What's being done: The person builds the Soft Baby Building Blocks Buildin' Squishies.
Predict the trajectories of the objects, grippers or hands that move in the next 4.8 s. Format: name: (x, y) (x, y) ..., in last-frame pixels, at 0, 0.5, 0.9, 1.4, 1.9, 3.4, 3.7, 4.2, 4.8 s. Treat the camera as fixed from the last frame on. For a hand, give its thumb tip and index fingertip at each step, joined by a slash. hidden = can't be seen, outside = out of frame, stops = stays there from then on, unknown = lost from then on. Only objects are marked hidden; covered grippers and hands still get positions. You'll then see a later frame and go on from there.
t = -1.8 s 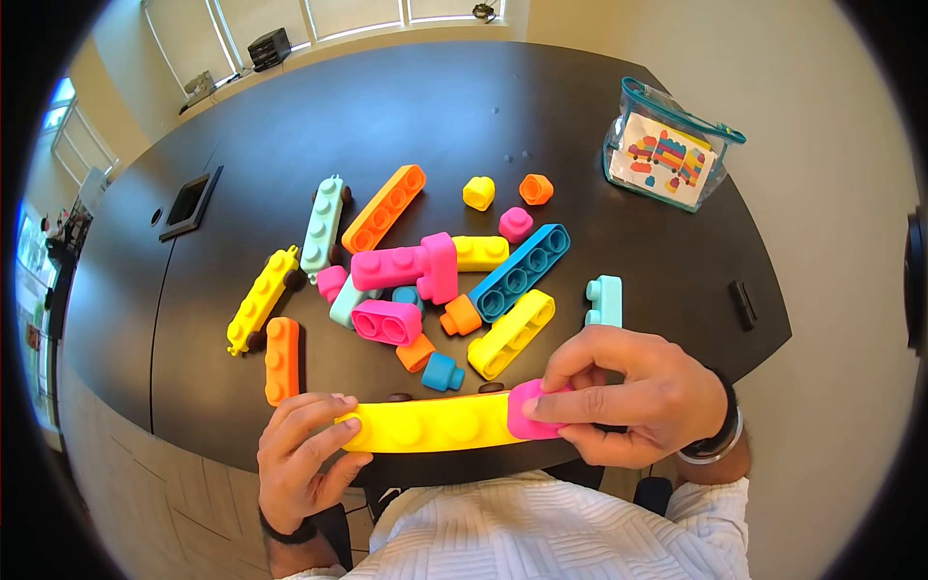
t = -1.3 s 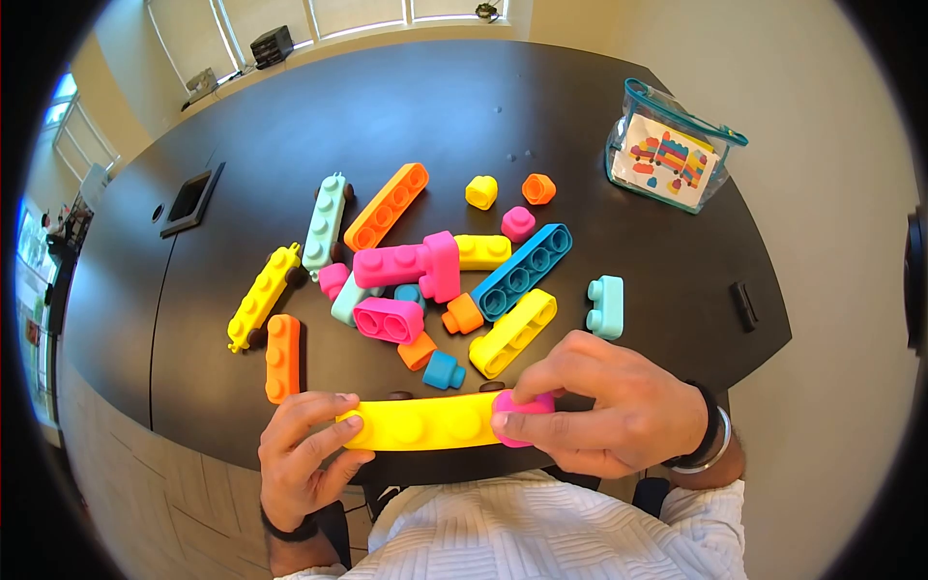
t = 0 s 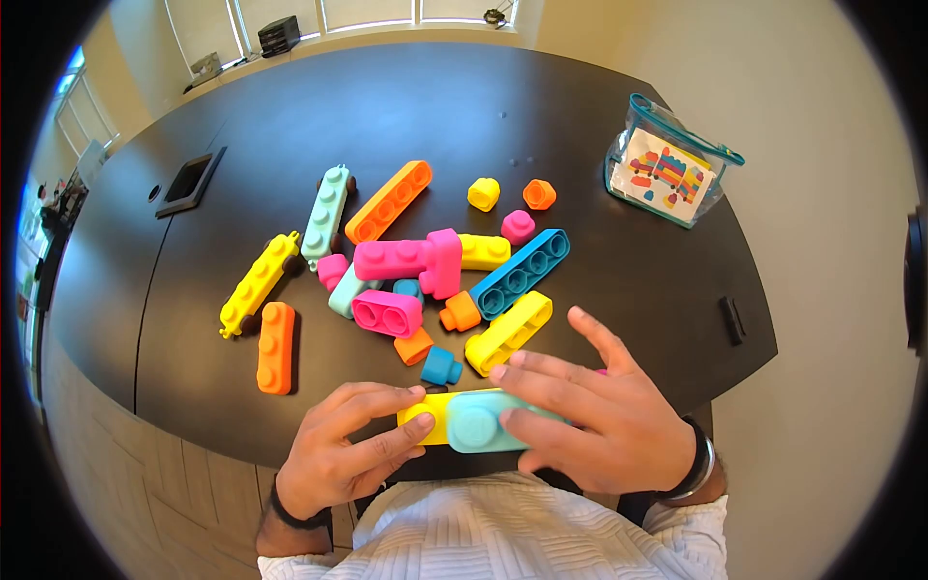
stacked block train car with long yellow top: (432, 418) (481, 413) (644, 371) (700, 352) (717, 345) stops
small pink single-stud block: (602, 374) (627, 379) (751, 343) (776, 319) (788, 319) stops
light teal two-stud block: (500, 420) (551, 405) (712, 348) (751, 332) (765, 327) stops
mint wheeled base block: (326, 215) (326, 215) (326, 215) (326, 215) (326, 215) (395, 333) (484, 424) (512, 420) (501, 418)
left hand: (419, 450)/(435, 414) (438, 459)/(459, 424) (420, 446)/(423, 407) (419, 446)/(420, 409) (334, 388)/(322, 342) (358, 396)/(369, 324) (441, 459)/(461, 402) (465, 454)/(485, 400) (459, 448)/(477, 398)
right hand: (514, 461)/(511, 416) (579, 418)/(576, 406) (676, 401)/(724, 341) (716, 366)/(762, 304) (724, 368)/(767, 330) (641, 384)/(659, 377) (676, 364)/(692, 358) (559, 446)/(562, 402) (539, 432)/(537, 407)

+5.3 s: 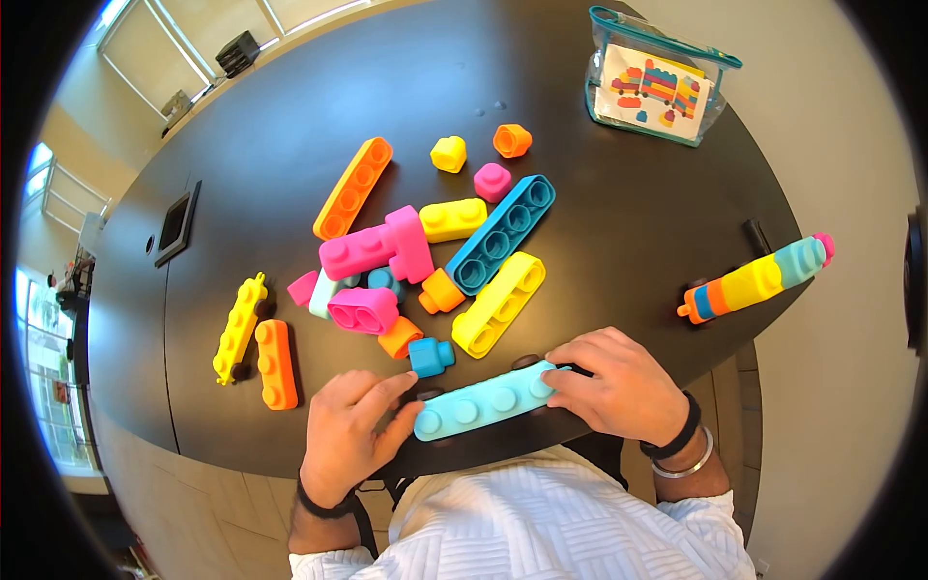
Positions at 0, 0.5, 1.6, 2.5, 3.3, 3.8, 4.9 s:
mint wheeled base block: (486, 402) (485, 405) (506, 410) (479, 384) (475, 383) (474, 385) (461, 385)
long orange four-stud block: (354, 188) (354, 188) (464, 379) (478, 407) (463, 406) (464, 408) (415, 415)
yellow three-stud block: (497, 304) (497, 304) (497, 304) (497, 304) (514, 323) (546, 308) (485, 414)
left hand: (407, 400)/(410, 379) (282, 268)/(290, 241) (406, 424)/(387, 402) (434, 439)/(433, 434) (417, 439)/(410, 435) (417, 440)/(413, 433) (434, 437)/(435, 421)
right hand: (553, 400)/(552, 382) (572, 393)/(573, 371) (548, 410)/(554, 325) (529, 436)/(518, 381) (552, 320)/(524, 289) (563, 328)/(579, 297) (505, 424)/(482, 410)

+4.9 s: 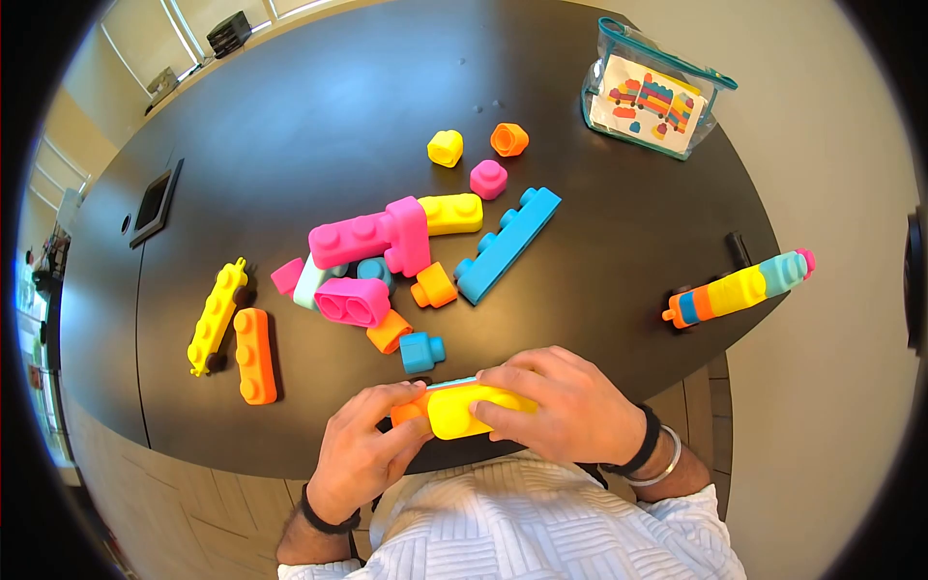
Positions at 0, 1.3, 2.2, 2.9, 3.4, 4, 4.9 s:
mint wheeled base block: (455, 381) (486, 376) (476, 372) (473, 373) (471, 378) (475, 379) (482, 381)
long orange four-stud block: (409, 412) (443, 408) (447, 382) (455, 381) hidden hidden hidden
yellow three-stud block: (478, 410) (501, 402) (498, 397) (492, 400) (486, 400) (490, 404) (508, 397)
small blue single-stud block: (422, 352) (402, 366) (432, 412) (428, 410) (422, 413) hidden hidden
pink two-stud block: (352, 302) (352, 302) (352, 302) (352, 302) (352, 302) (426, 403) (430, 413)
left hand: (424, 434)/(427, 418) (404, 388)/(397, 358) (450, 440)/(435, 379) (442, 446)/(425, 388) (377, 336)/(366, 264) (416, 440)/(432, 436) (414, 446)/(382, 415)
right hand: (500, 420)/(480, 406) (513, 411)/(516, 401) (510, 412)/(509, 396) (507, 412)/(506, 398) (503, 423)/(495, 397) (501, 427)/(474, 363) (511, 406)/(454, 420)

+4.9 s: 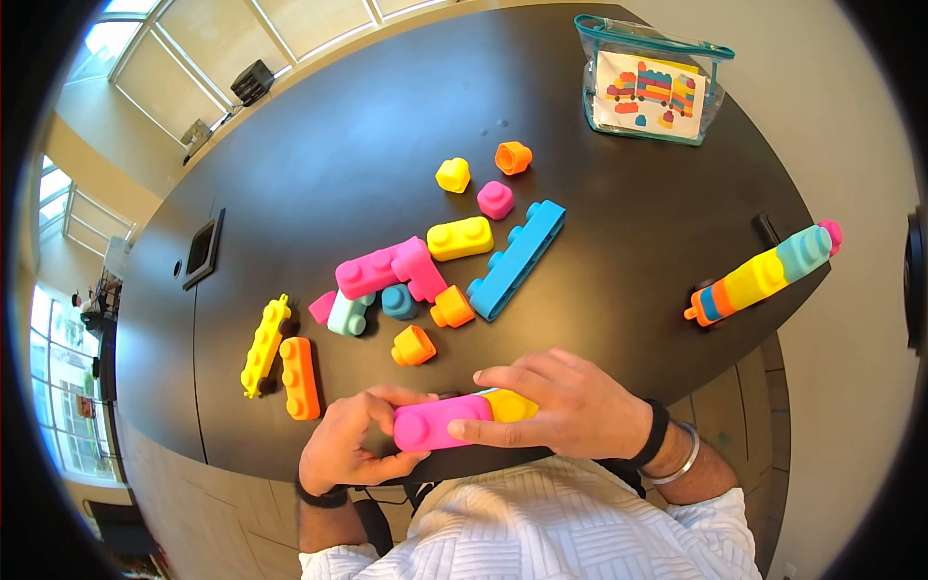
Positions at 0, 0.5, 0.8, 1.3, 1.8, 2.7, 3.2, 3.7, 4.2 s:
mint wheeled base block: (483, 391) (457, 397) (460, 395) (461, 388) (452, 393) (443, 389) (438, 386) (438, 384) (431, 384)
yellow three-stud block: (510, 406) (504, 412) (501, 411) (501, 408) (518, 401) (510, 377) (510, 377) (426, 390) (421, 390)
pink two-stud block: (442, 422) (442, 431) (441, 436) (434, 423) (440, 420) (445, 385) (399, 408) (393, 411) (391, 411)
pink two-stud block: (420, 271) (420, 271) (420, 271) (420, 271) (420, 271) (512, 419) (507, 399) (485, 408) (489, 398)
left hand: (426, 450)/(392, 422) (424, 459)/(436, 417) (417, 455)/(439, 423) (414, 445)/(430, 409) (404, 334)/(408, 282) (488, 480)/(475, 401) (420, 447)/(385, 394) (415, 426)/(394, 380) (416, 434)/(384, 381)
right hand: (513, 414)/(450, 426) (507, 419)/(445, 436) (503, 423)/(443, 435) (504, 419)/(439, 427) (512, 445)/(455, 422) (516, 443)/(500, 426) (493, 434)/(469, 392) (487, 442)/(438, 396) (537, 270)/(504, 228)

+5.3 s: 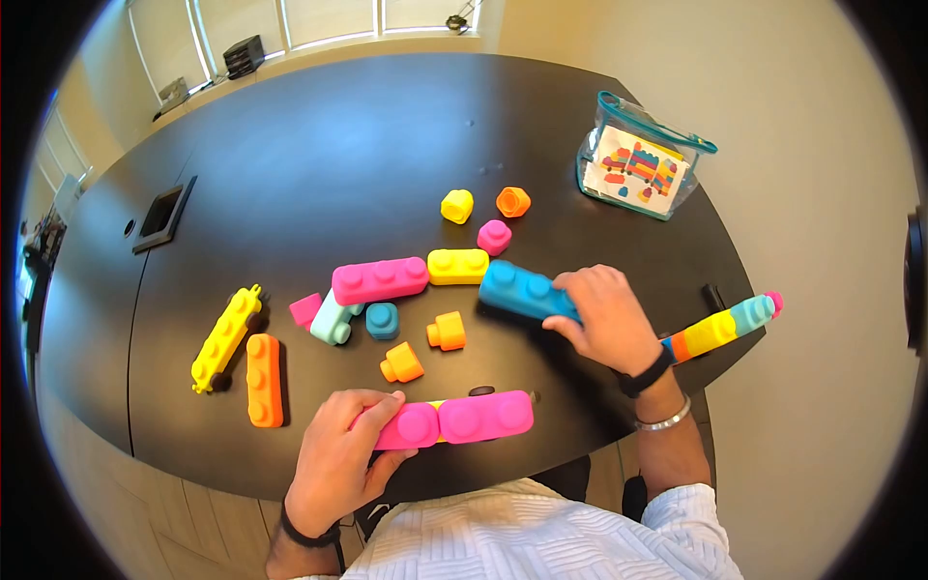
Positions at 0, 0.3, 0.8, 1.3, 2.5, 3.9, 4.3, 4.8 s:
light teal two-stud block: (751, 313) (751, 313) (751, 313) (751, 313) (751, 313) (767, 307) stops
mint wheeled base block: hidden hidden hidden hidden hidden (577, 389) (588, 386) (599, 380)
long orange four-stud block: hidden hidden hidden hidden hidden (560, 396) (577, 388) (593, 381)
yellow three-stud block: (438, 405) hidden hidden hidden hidden (559, 395) (573, 392) (589, 386)
pink two-stud block: (402, 426) (392, 432) (404, 407) hidden hidden (531, 399) (537, 399) (556, 392)
pink two-stud block: (486, 416) (491, 433) (443, 401) hidden hidden (606, 383) (621, 376) (635, 366)
long blue four-stud block: (536, 294) (480, 402) (451, 430) (451, 424) (543, 390) (566, 361) (575, 359) (600, 349)
small orange single-stud block: (402, 364) (402, 364) (402, 364) (402, 364) (467, 408) (477, 375) (493, 375) (532, 370)
left hand: (411, 448)/(400, 393) (414, 446)/(379, 374) (418, 450)/(382, 385) (427, 464)/(402, 407) (448, 433)/(485, 370) (481, 401)/(485, 378) (498, 397)/(511, 370) (517, 397)/(520, 375)
right hand: (551, 318)/(559, 286) (517, 444)/(515, 374) (474, 459)/(456, 411) (477, 462)/(451, 406) (567, 408)/(561, 355) (736, 327)/(760, 310) stops

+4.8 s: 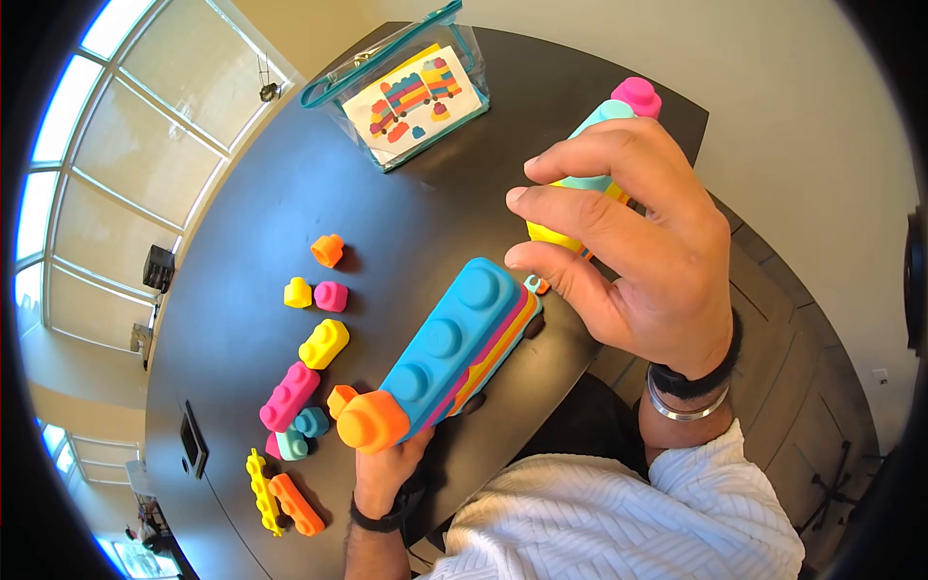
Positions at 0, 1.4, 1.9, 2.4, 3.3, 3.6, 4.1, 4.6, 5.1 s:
small pink single-stud block: (635, 100) (617, 102) stops
light teal two-stud block: (600, 130) (589, 148) (590, 160) stops
mint wheeled base block: (510, 344) (462, 351) stops
long orange four-stud block: (500, 352) (463, 341) stops
yellow three-stud block: (481, 373) (464, 335) stops
pink two-stud block: (447, 402) (408, 347) stops
pink two-stud block: (500, 331) (472, 328) stops
long blue four-stud block: (445, 342) (445, 302) stops
small orange single-stud block: (371, 422) (342, 331) stops
yellow wheeled base block: (264, 493) (264, 493) (264, 493) (265, 482) (393, 472) (363, 482) (393, 472) stops
small pink single-stud block: (273, 445) (273, 445) (273, 445) (273, 445) (273, 445) (273, 445) (279, 459) (344, 500) (355, 497)
left hand: (430, 420)/(418, 399) (374, 388)/(353, 358) (256, 494)/(234, 477) (282, 514)/(260, 504) (364, 504)/(324, 463) (273, 467)/(258, 432) (278, 466)/(267, 454) (364, 515)/(334, 486) (375, 517)/(346, 483)
right hand: (515, 253)/(528, 197) (469, 328)/(453, 282) (399, 461)/(388, 435) (401, 482)/(381, 464) (406, 478)/(385, 459) (411, 494)/(390, 478) (436, 482)/(415, 467) stops

